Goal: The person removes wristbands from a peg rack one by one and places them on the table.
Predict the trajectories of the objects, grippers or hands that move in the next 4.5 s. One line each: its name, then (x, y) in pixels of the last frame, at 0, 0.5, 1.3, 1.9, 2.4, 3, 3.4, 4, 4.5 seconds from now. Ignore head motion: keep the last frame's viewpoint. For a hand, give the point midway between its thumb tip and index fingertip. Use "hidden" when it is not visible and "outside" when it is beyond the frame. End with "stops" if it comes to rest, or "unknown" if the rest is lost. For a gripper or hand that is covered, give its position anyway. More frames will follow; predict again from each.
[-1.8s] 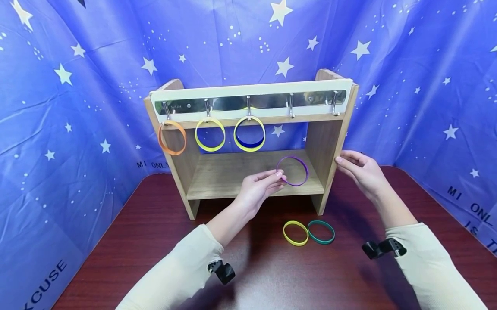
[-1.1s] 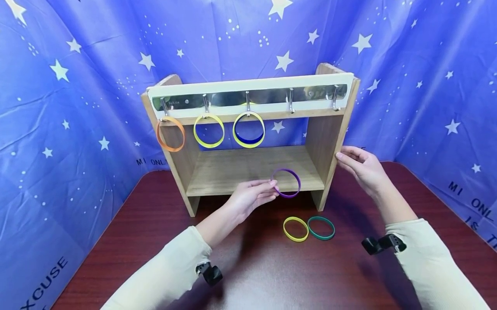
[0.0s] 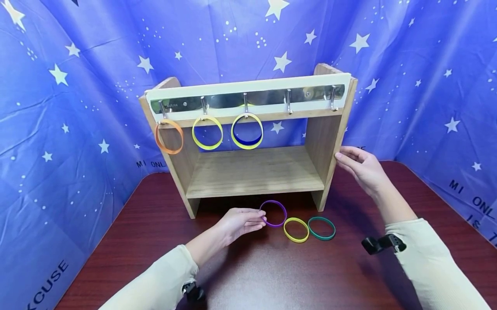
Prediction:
purple wristband: (273, 214) (271, 222) (271, 230) stops
left hand: (267, 216) (266, 225) (266, 233) (257, 231) (246, 219) (241, 204) (240, 194) (242, 173) (245, 154)

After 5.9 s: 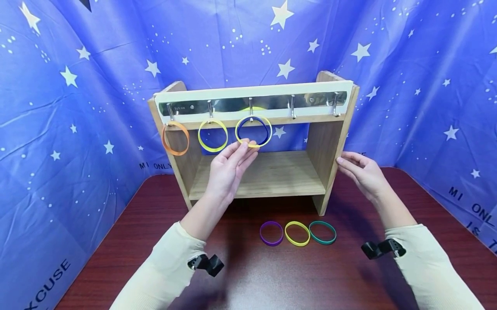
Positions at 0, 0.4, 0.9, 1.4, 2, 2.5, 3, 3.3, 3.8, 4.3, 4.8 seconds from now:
yellow wristband: (253, 131) (253, 129) (255, 138) (259, 154) (258, 168) (259, 178) (256, 188) (253, 192) (249, 200) (247, 208) (247, 219)
left hand: (250, 143) (251, 139) (247, 144) (251, 158) (250, 171) (252, 181) (249, 190) (247, 194) (243, 203) (241, 212) (242, 221)

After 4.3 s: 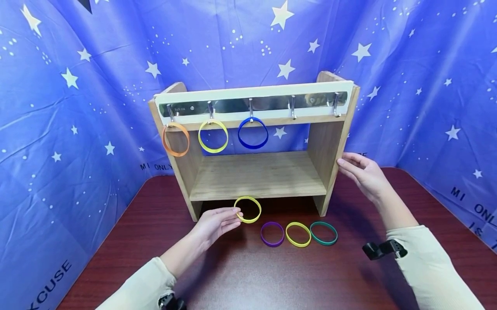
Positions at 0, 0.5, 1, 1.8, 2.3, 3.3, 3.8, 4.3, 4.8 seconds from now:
yellow wristband: (248, 209) (248, 220) (247, 228) (248, 234) stops
left hand: (242, 213) (242, 222) (240, 230) (240, 235) (239, 236) (244, 205) (248, 186) (251, 167) (246, 153)

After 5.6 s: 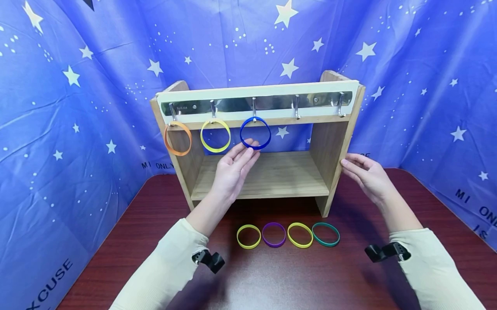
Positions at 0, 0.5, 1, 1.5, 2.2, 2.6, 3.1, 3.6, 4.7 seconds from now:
blue wristband: (256, 133) (254, 134) (256, 131) (252, 142) (243, 167) (241, 171) (239, 176) (240, 181) (239, 199)
left hand: (255, 145) (254, 145) (254, 141) (249, 152) (239, 174) (237, 178) (234, 184) (235, 188) (233, 205)

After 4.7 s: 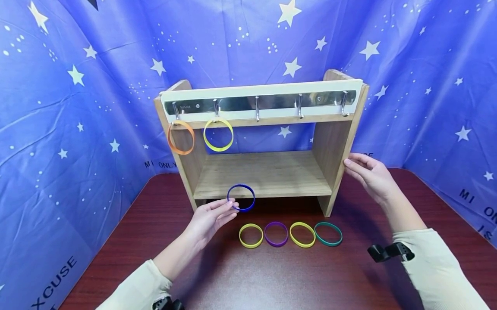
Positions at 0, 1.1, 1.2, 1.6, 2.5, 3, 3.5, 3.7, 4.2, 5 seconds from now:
blue wristband: (241, 198) (232, 216) (231, 218) (229, 224) (227, 231) (226, 235) stops
left hand: (236, 204) (226, 220) (225, 222) (222, 226) (219, 237) (219, 239) (216, 237) (215, 232) (217, 211) (223, 180)

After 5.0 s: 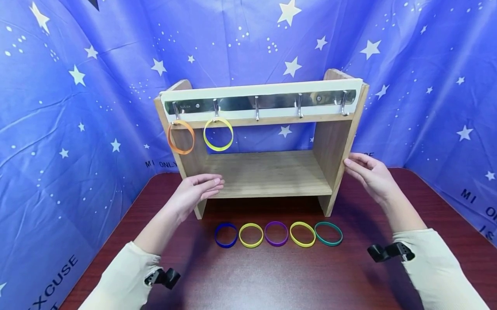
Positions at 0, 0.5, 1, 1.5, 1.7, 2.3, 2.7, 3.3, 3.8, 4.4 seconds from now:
yellow wristband: (218, 134) (218, 134) (218, 134) (218, 135) (217, 135) (215, 133) (212, 135) (215, 151) (214, 163) (212, 172)
left hand: (223, 180) (222, 162) (215, 149) (216, 146) (214, 146) (211, 140) (207, 141) (210, 160) (210, 172) (207, 182)

